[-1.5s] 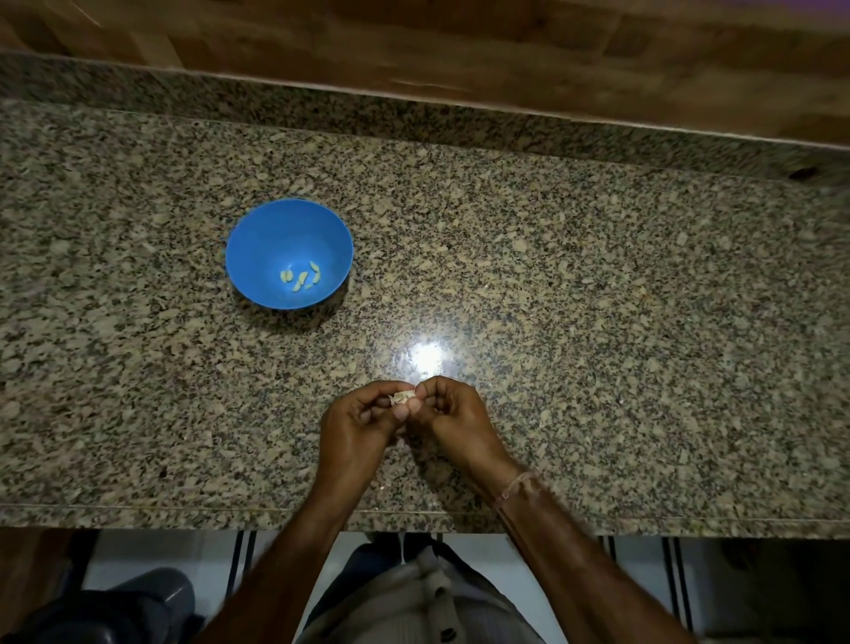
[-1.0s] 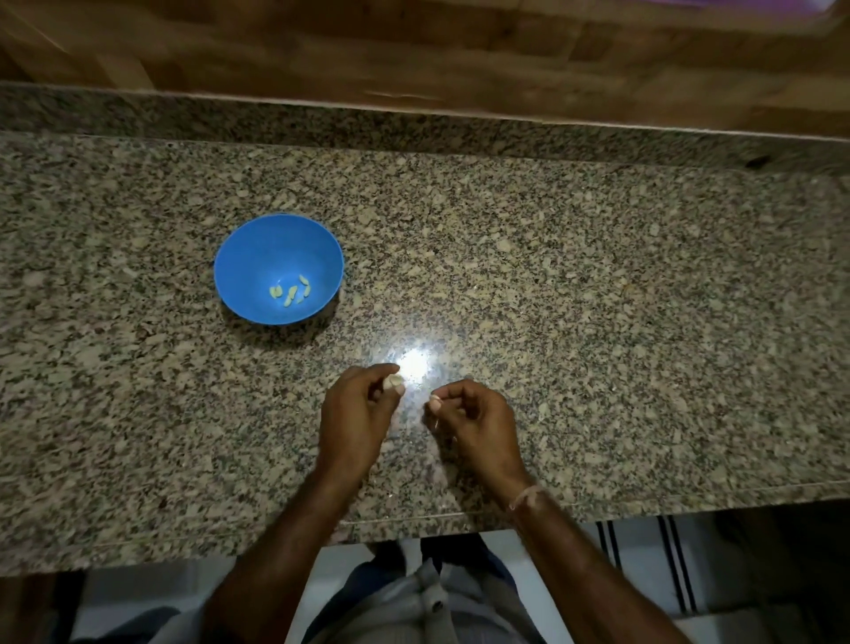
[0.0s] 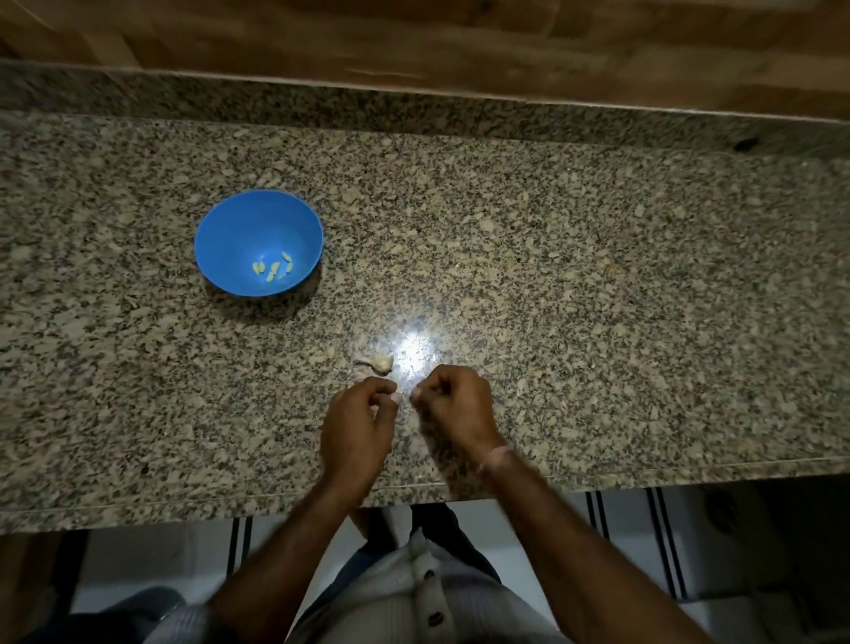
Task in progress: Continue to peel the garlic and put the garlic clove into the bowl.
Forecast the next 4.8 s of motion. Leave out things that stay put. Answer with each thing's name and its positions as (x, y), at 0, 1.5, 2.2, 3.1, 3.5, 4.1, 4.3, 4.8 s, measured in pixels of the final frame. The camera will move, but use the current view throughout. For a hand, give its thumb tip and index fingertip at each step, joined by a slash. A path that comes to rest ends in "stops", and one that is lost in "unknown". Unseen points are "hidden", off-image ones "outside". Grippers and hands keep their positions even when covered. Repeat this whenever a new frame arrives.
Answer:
left hand: (395, 393)/(399, 389) (405, 399)/(402, 426) (402, 392)/(396, 419) (394, 399)/(405, 402) (400, 396)/(409, 414) (402, 399)/(417, 411) (403, 400)/(418, 414) (412, 403)/(417, 401)
right hand: (418, 392)/(422, 401) (416, 402)/(421, 418) (411, 394)/(417, 422) (415, 403)/(412, 401) (416, 399)/(413, 403) (422, 408)/(415, 404) (426, 407)/(421, 404) (429, 406)/(425, 403)

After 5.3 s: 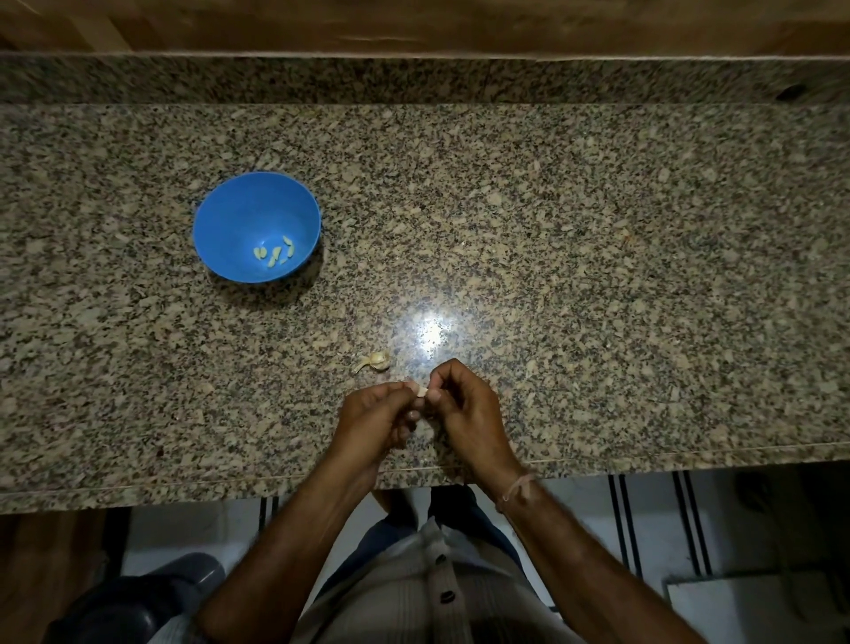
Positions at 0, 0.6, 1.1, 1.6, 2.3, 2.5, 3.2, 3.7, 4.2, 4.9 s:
garlic clove: (421, 392) (417, 386) (410, 376) (415, 379) stops
left hand: (416, 388)/(423, 396) (418, 387)/(424, 383) (409, 375)/(402, 365) (402, 381)/(410, 379) (404, 381)/(416, 389) (407, 384)/(418, 390) (415, 373)/(415, 370) stops
right hand: (435, 393)/(433, 397) (430, 380)/(430, 395) (417, 380)/(413, 374) (423, 379)/(419, 376) (421, 384)/(419, 378) (424, 383)/(422, 377) (427, 378)/(426, 375) (422, 379)/(418, 370) stops

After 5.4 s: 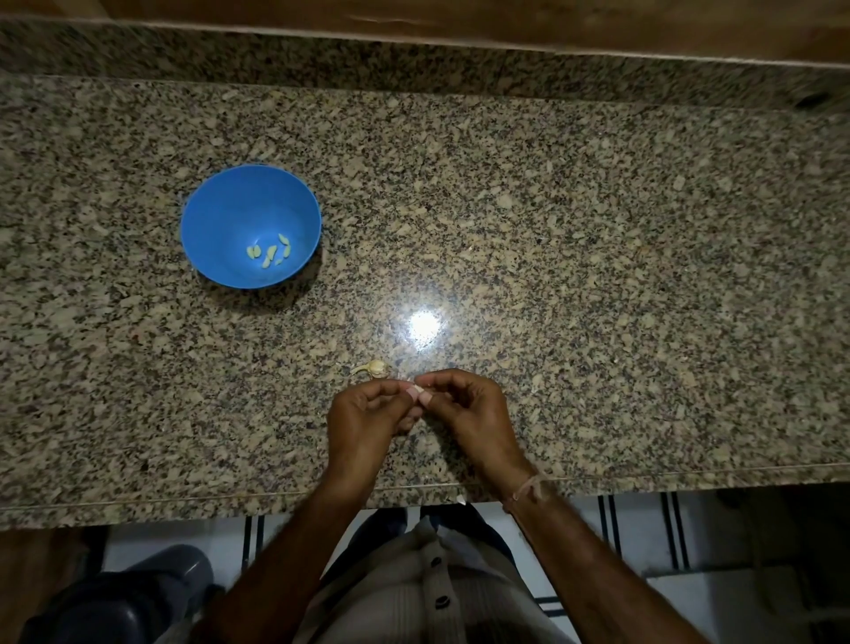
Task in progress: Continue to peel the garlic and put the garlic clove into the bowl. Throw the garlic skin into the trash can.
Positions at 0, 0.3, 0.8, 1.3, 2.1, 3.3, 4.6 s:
garlic clove: (418, 390) (429, 386) (417, 388) (371, 389) (371, 389) hidden hidden
papery garlic skin: (412, 393) (407, 390) (395, 395) (352, 405) (461, 489) hidden (242, 545)
left hand: (411, 392)/(414, 387) (408, 385)/(407, 392) (410, 387)/(410, 371) (369, 400)/(364, 388) (463, 480)/(455, 490) (401, 398)/(396, 371) (242, 542)/(247, 549)
right hand: (425, 393)/(420, 381) (435, 391)/(426, 380) (427, 390)/(422, 383) (436, 401)/(426, 394) (482, 448)/(472, 443) (447, 416)/(435, 385) (281, 525)/(275, 546)

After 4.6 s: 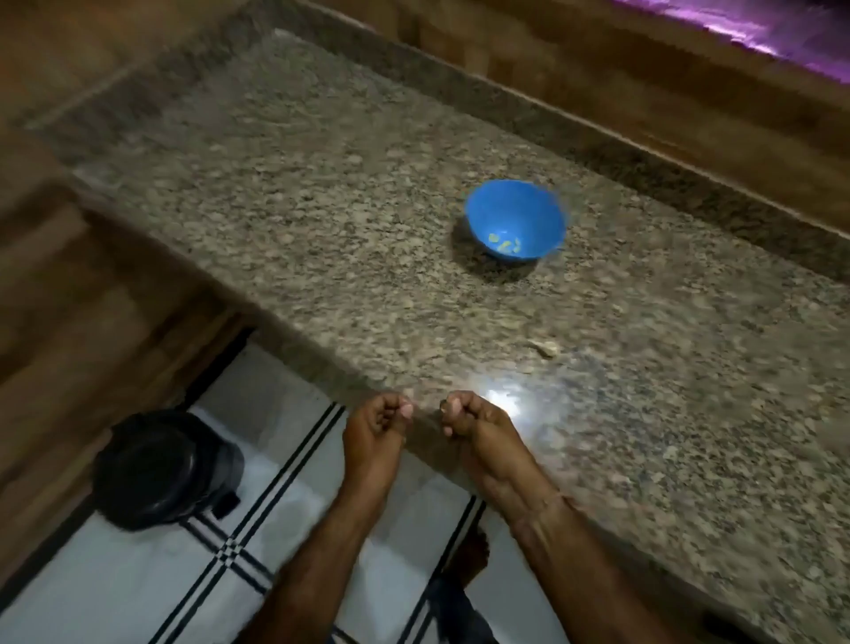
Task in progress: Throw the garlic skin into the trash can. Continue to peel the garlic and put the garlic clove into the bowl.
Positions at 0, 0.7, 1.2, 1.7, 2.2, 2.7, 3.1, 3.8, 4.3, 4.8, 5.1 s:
partial garlic bulb with stem: (547, 349) (547, 349) (547, 349) (547, 349) (547, 349) (547, 349) (547, 349) (547, 349) (547, 349) (569, 347) (592, 347)
papery garlic skin: (408, 405) (198, 467) (107, 494) hidden hidden hidden hidden hidden hidden hidden hidden
left hand: (407, 404)/(412, 408) outside (114, 494)/(112, 499) (148, 462)/(162, 463) (63, 449)/(61, 437) (203, 420)/(207, 386) (464, 380)/(468, 356) (539, 319)/(540, 319) (565, 294)/(571, 281) (572, 347)/(586, 335) (593, 342)/(596, 326)
right hand: (442, 408)/(444, 412) (63, 498)/(48, 499) (133, 480)/(134, 483) unknown

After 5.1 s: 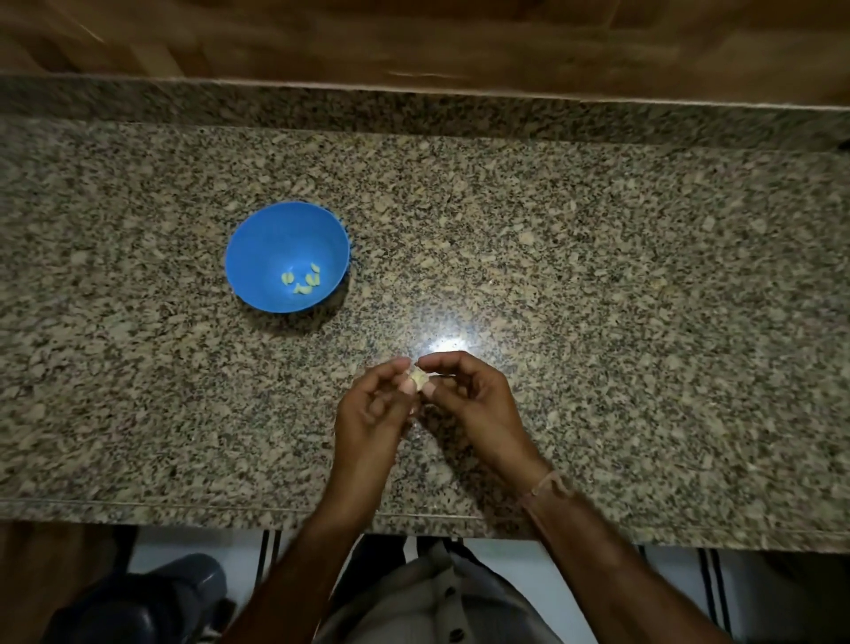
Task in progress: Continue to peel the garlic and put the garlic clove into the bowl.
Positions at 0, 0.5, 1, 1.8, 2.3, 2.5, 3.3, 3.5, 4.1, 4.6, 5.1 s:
partial garlic bulb with stem: (417, 378) (421, 390) (422, 398) (423, 404) (402, 401) (391, 395) (384, 407) (389, 402) (390, 358) stops
garlic clove: hidden hidden hidden hidden hidden hidden hidden (398, 402) (426, 410) (412, 416) (417, 418)
left hand: (408, 384)/(407, 360) (419, 396)/(417, 377) (423, 406)/(421, 381) (425, 411)/(423, 388) (399, 402)/(405, 383) (389, 397)/(397, 379) (385, 406)/(395, 392) (388, 402)/(398, 388) (396, 364)/(385, 345) (403, 416)/(405, 415) (409, 426)/(409, 426)
right hand: (428, 386)/(424, 366) (435, 393)/(437, 386) (430, 404)/(431, 402) (428, 410)/(431, 408) (412, 404)/(410, 398) (396, 397)/(396, 395) (392, 407)/(394, 407) (398, 402)/(403, 402) (433, 406)/(425, 412) (410, 424)/(408, 411) (426, 414)/(425, 414)

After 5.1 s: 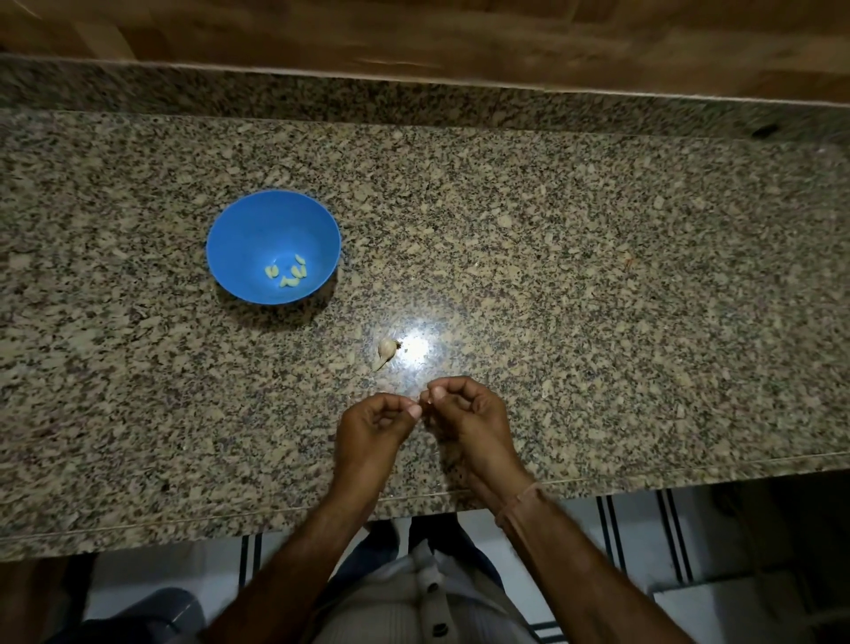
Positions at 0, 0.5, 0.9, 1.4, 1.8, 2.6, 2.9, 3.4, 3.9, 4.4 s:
garlic clove: (424, 398) (419, 406) (425, 413) (417, 404) (412, 396) (410, 387) (409, 382) (405, 382) (423, 383) (422, 386)
left hand: (416, 407)/(417, 407) (411, 401)/(417, 409) (404, 420)/(398, 398) (409, 401)/(411, 404) (407, 388)/(412, 403) (401, 385)/(406, 385) (399, 378)/(407, 382) (390, 371)/(398, 385) (399, 382)/(410, 389) (416, 378)/(419, 383)
right hand: (434, 394)/(430, 394) (419, 407)/(422, 407) (426, 413)/(431, 420) (421, 406)/(420, 410) (414, 395)/(414, 402) (418, 377)/(414, 397) (418, 375)/(415, 381) (408, 387)/(404, 382) (430, 377)/(420, 384) (429, 380)/(429, 388)

